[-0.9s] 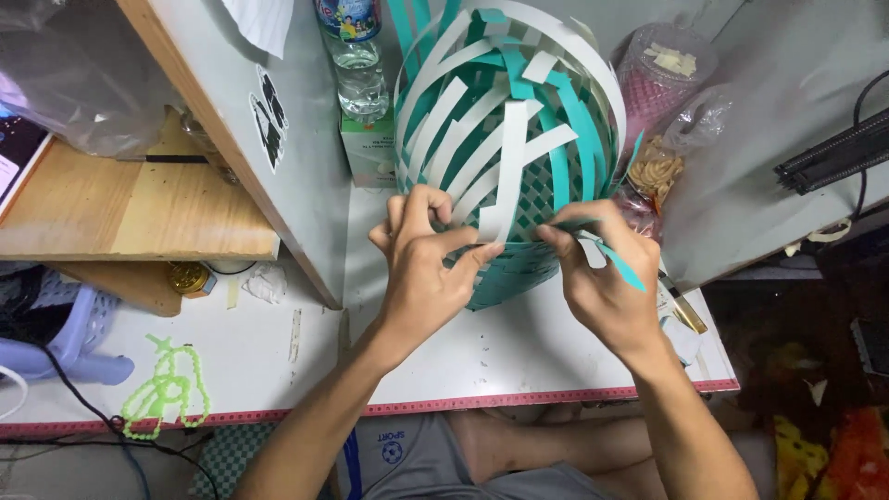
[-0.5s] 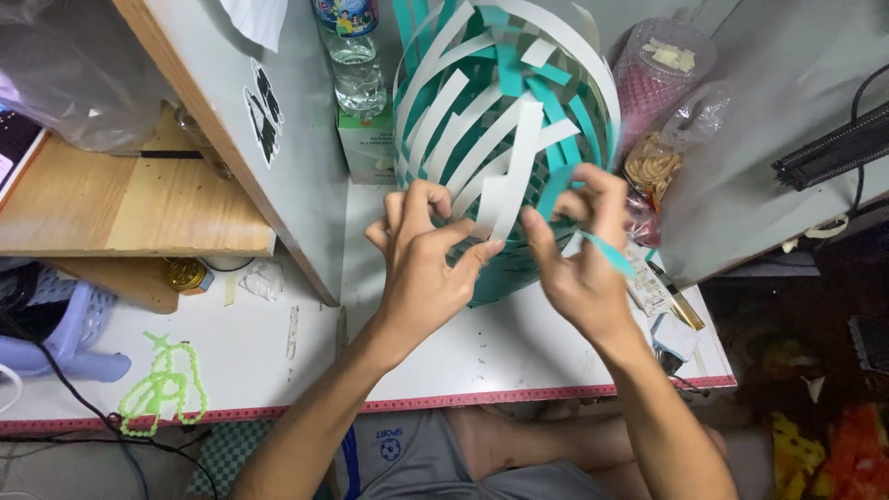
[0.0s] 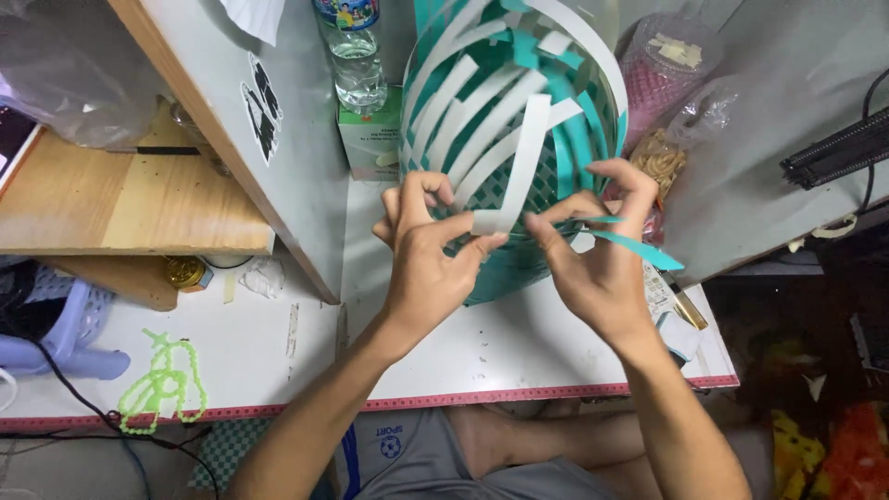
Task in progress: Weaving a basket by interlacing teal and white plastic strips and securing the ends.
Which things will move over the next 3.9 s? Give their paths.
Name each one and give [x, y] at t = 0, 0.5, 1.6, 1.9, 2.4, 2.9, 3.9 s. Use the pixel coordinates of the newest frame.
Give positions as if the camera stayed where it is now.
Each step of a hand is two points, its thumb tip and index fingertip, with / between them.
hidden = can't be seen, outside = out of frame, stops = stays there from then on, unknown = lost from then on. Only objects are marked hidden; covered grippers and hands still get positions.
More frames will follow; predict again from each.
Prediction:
left hand: [502, 231]/[477, 245] [494, 234]/[492, 242] [492, 224]/[477, 210] [489, 224]/[477, 212] [479, 223]/[477, 222] [477, 219]/[481, 212] [480, 229]/[461, 231]
right hand: [529, 220]/[589, 165] [540, 197]/[598, 146] [505, 265]/[506, 229] [502, 267]/[495, 231] [498, 262]/[491, 230] [490, 236]/[490, 228] [503, 259]/[511, 239]

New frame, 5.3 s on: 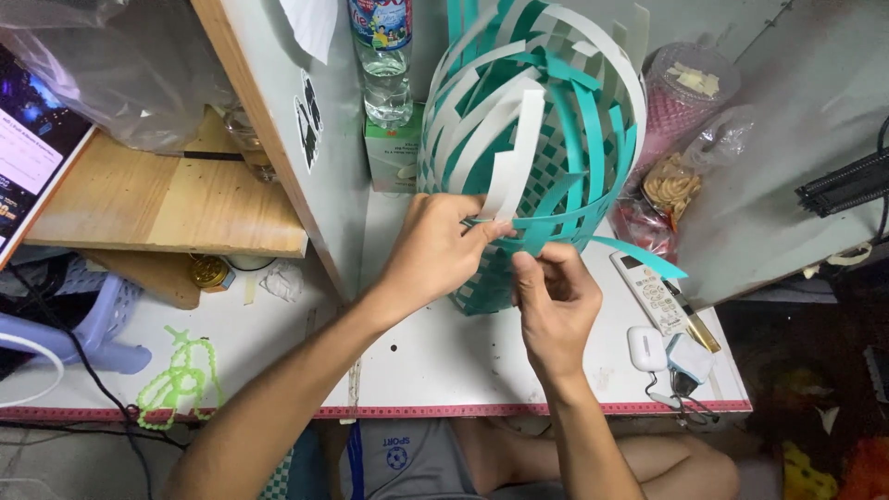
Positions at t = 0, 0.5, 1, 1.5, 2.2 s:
left hand: [503, 219]/[496, 211] [496, 225]/[492, 214] [515, 228]/[513, 199] [515, 228]/[518, 217] [502, 223]/[469, 249]
right hand: [519, 252]/[518, 252] [516, 252]/[504, 274] [556, 258]/[555, 248] [548, 193]/[556, 196] [598, 168]/[565, 195]

